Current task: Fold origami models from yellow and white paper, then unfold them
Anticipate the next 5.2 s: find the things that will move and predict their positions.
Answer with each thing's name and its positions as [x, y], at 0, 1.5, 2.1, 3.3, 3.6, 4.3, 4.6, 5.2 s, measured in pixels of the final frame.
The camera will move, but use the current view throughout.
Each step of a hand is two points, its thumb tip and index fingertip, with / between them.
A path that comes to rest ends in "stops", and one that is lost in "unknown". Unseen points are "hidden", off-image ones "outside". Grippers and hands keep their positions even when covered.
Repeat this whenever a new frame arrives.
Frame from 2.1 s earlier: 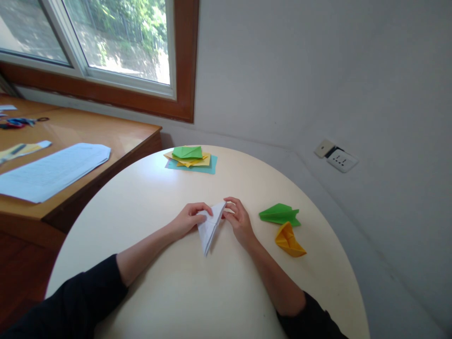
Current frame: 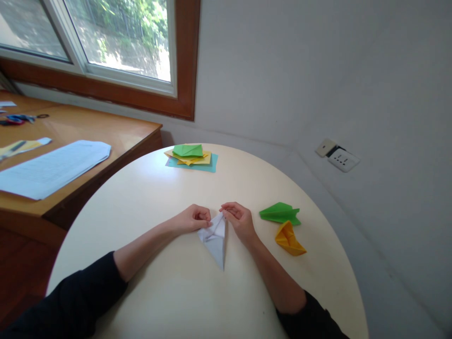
white origami paper: [215, 238] [200, 250] [208, 243] [210, 200] [214, 198] [213, 206] [209, 202] [210, 212]
left hand: [215, 226]/[205, 225] [216, 229]/[200, 230] [215, 228]/[209, 220] [203, 202]/[204, 191] [204, 207]/[208, 191] [211, 219]/[218, 200] [210, 213]/[213, 200] [207, 208]/[207, 211]
right hand: [223, 211]/[222, 208] [215, 222]/[218, 218] [221, 211]/[223, 208] [222, 209]/[231, 194] [223, 209]/[227, 196] [218, 218]/[225, 197] [217, 222]/[221, 198] [220, 216]/[217, 207]

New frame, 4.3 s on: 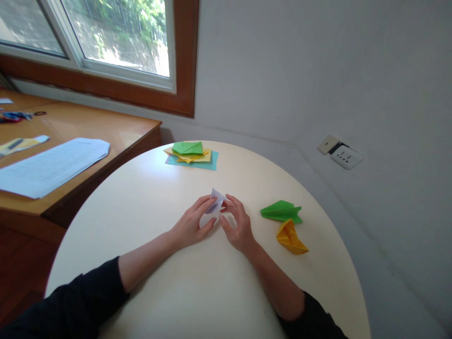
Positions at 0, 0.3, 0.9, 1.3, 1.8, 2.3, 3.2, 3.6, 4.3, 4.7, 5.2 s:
white origami paper: [215, 205] [210, 201] [211, 211] [214, 232] [215, 243] [216, 234] [209, 218] [207, 218] [205, 240] [210, 245] [212, 238]
left hand: [212, 219]/[219, 199] [211, 212]/[215, 199] [209, 207]/[209, 210] [216, 213]/[212, 220] [221, 222]/[207, 227] [221, 223]/[219, 219] [210, 206]/[210, 207] [206, 206]/[208, 207] [221, 219]/[205, 227] [223, 236]/[210, 230] [215, 227]/[211, 228]
right hand: [220, 217]/[227, 196] [219, 221]/[223, 197] [221, 216]/[218, 207] [224, 210]/[218, 213] [218, 214]/[219, 219] [227, 206]/[227, 209] [230, 204]/[231, 204] [224, 212]/[223, 209] [218, 223]/[216, 221] [220, 226]/[217, 223] [221, 218]/[222, 210]

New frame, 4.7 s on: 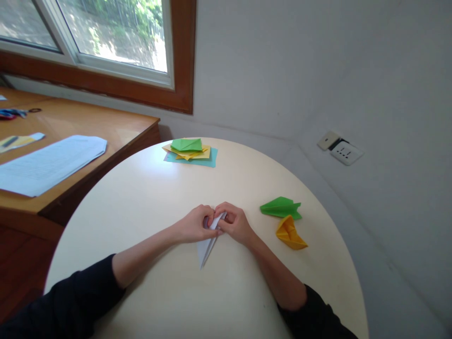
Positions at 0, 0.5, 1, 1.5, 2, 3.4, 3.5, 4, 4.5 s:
white origami paper: [209, 241] [210, 234] [209, 234] [210, 232] [212, 229] [206, 212] [206, 212] [206, 218] [203, 215]
left hand: [222, 232]/[208, 227] [214, 224]/[209, 224] [216, 222]/[211, 222] [219, 222]/[214, 214] [219, 224]/[216, 213] [211, 203]/[208, 198] [210, 204]/[208, 197] [210, 208]/[213, 198] [208, 204]/[212, 197]
right hand: [219, 222]/[216, 220] [220, 214]/[221, 207] [218, 210]/[222, 210] [219, 210]/[222, 209] [227, 200]/[230, 200] [220, 215]/[212, 209] [219, 214]/[213, 209] [219, 213]/[214, 211] [220, 210]/[216, 209]

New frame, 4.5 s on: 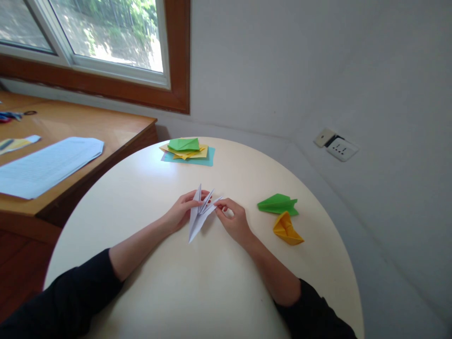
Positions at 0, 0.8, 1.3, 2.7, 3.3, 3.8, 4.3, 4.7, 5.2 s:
white origami paper: [201, 213] [207, 201] [205, 198] [202, 194] stops
left hand: [205, 202]/[209, 195] [203, 198]/[204, 187] [202, 195]/[200, 187] [201, 196]/[190, 183] [205, 201]/[192, 181] [204, 201]/[193, 182] [204, 200]/[192, 181] [202, 197]/[191, 181] [203, 196]/[196, 185]
right hand: [217, 208]/[213, 207] [227, 198]/[228, 197] [228, 205]/[226, 198] [219, 206]/[213, 204] [222, 202]/[223, 198] [220, 200]/[223, 198] [221, 201]/[221, 196] [218, 207]/[216, 203] [219, 211]/[218, 194]

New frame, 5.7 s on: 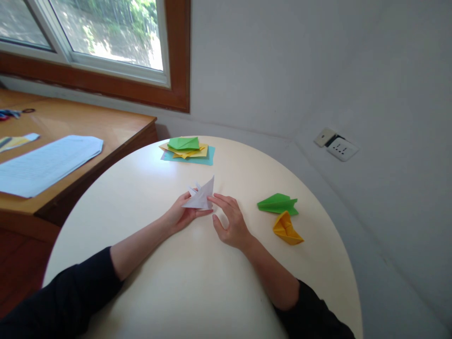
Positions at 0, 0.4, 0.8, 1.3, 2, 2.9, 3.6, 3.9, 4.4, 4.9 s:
white origami paper: [201, 197] [198, 204] [198, 206] [197, 206] [198, 205] [201, 202] [199, 202] [200, 197] [201, 193] [211, 185]
right hand: [216, 216]/[208, 199] [209, 216]/[202, 205] [210, 214]/[203, 205] [210, 213]/[205, 213] [211, 214]/[204, 206] [213, 211]/[206, 203] [213, 210]/[206, 208] [209, 208]/[208, 210] [207, 208]/[208, 216] [215, 202]/[214, 205]

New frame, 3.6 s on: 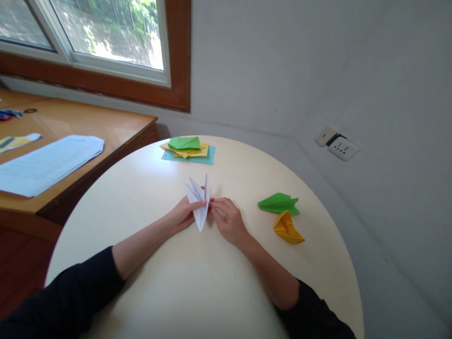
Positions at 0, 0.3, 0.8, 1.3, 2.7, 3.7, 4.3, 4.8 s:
white origami paper: [200, 202] [201, 197] [202, 193] [212, 185] [214, 196] [219, 194] [223, 193] [219, 192]
left hand: [208, 201]/[209, 188] [205, 196]/[200, 185] [203, 194]/[201, 186] [208, 200]/[211, 190] [211, 202]/[213, 205] [213, 202]/[209, 200] [216, 205]/[214, 203] [207, 201]/[206, 206]
right hand: [214, 209]/[206, 208] [209, 208]/[209, 210] [208, 208]/[209, 215] [216, 202]/[215, 204] [211, 207]/[211, 213] [212, 207]/[213, 201] [215, 202]/[215, 210] [220, 199]/[224, 210]

